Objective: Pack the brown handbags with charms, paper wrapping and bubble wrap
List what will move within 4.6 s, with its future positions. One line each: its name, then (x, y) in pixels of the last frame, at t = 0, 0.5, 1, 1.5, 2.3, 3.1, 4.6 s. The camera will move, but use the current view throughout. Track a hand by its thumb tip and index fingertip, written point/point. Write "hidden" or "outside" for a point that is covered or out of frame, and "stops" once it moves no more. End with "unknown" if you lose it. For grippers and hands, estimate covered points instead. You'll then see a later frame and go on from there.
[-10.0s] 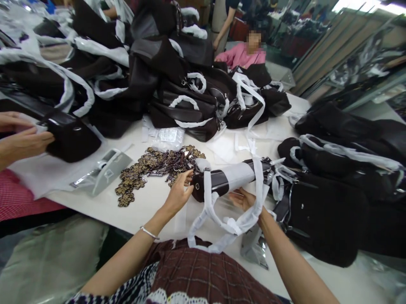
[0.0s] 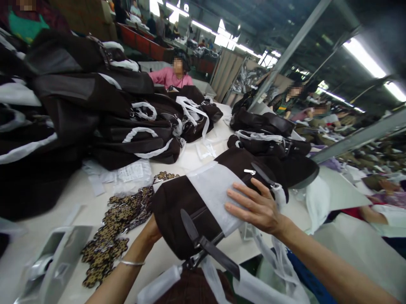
small brown handbag with white paper band: (213, 201) (205, 173) (212, 181) (213, 180) (216, 181) (209, 182) (209, 181)
white paper charm sleeve: (159, 285) (172, 142) (206, 207) (203, 208) (212, 206) (200, 200) (206, 217)
left hand: (175, 210)/(174, 212) (184, 208)/(189, 202) (186, 199)/(189, 196) (199, 180)/(199, 180) (210, 190)/(211, 183) (198, 181)/(204, 172) (212, 209)/(211, 207)
right hand: (241, 208)/(229, 209) (228, 180)/(222, 164) (217, 182)/(219, 168) (208, 203)/(205, 187) (250, 153)/(247, 157) (247, 160)/(246, 163) (244, 149)/(244, 153)

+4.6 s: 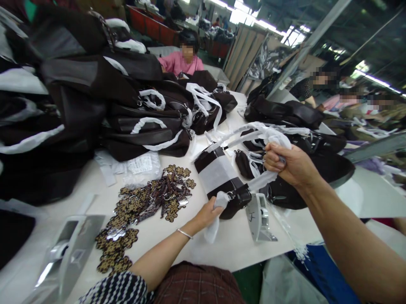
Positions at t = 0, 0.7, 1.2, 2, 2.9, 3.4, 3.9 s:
small brown handbag with white paper band: (221, 179) (233, 181) (247, 180) (238, 191) (226, 201) (232, 199) (233, 199)
white paper charm sleeve: (215, 216) (241, 222) (305, 218) (261, 234) (246, 240) (235, 230) (235, 227)
left hand: (222, 208)/(221, 205) (213, 241)/(214, 225) unknown
right hand: (268, 145)/(267, 150) (272, 140)/(271, 133) (402, 87)/outside (386, 120)/outside (284, 178)/(278, 170) (296, 180)/(298, 179) (311, 174)/(297, 173)

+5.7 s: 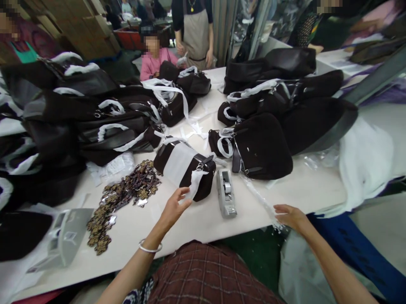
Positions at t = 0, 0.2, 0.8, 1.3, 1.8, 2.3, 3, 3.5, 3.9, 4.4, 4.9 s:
white paper charm sleeve: (192, 186) (195, 182) (195, 180) (195, 180) (195, 180) (195, 180) (199, 182) (206, 171) (204, 172) (179, 176) (176, 181)
thin clear plastic tag fastener: hidden hidden hidden hidden (264, 214) (196, 189) (212, 156) (205, 152) (202, 158) (199, 156) (197, 158)
left hand: (191, 200)/(190, 191) (194, 195)/(193, 185) (263, 218)/(272, 210) (273, 200)/(272, 194) (270, 205)/(271, 215) (196, 193)/(199, 203) (207, 167)/(210, 160) (208, 170)/(206, 167) (203, 169)/(202, 164) (201, 167)/(200, 169) (200, 166)/(199, 161)
right hand: (277, 215)/(273, 209) (281, 218)/(279, 214) (283, 216)/(283, 210) unknown

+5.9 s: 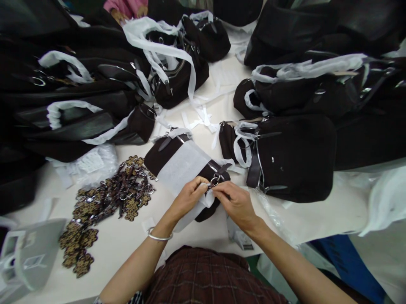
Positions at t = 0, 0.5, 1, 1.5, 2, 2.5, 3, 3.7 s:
small brown handbag with white paper band: (185, 173) (185, 173) (185, 173) (185, 173) (185, 173) (182, 178) (176, 182) (182, 180)
white paper charm sleeve: (192, 213) (194, 219) (192, 222) (199, 233) (203, 229) (160, 268) hidden hidden
gold flower charm with chain: hidden hidden hidden hidden hidden (199, 205) (181, 207) (192, 207)
thin clear plastic tag fastener: (210, 187) (205, 196) (207, 194) (206, 197) (208, 188) hidden hidden hidden
left hand: (208, 185)/(211, 188) (206, 184)/(206, 188) (201, 188)/(204, 188) (204, 200)/(211, 192) (202, 190)/(202, 193) (176, 247)/(177, 241) outside/(122, 293) (149, 241)/(146, 248)
right hand: (216, 191)/(212, 192) (211, 205)/(204, 207) (214, 200)/(210, 201) (213, 207)/(205, 206) (211, 189)/(205, 188) (200, 179)/(198, 178) (199, 177)/(198, 179) (207, 176)/(207, 176)

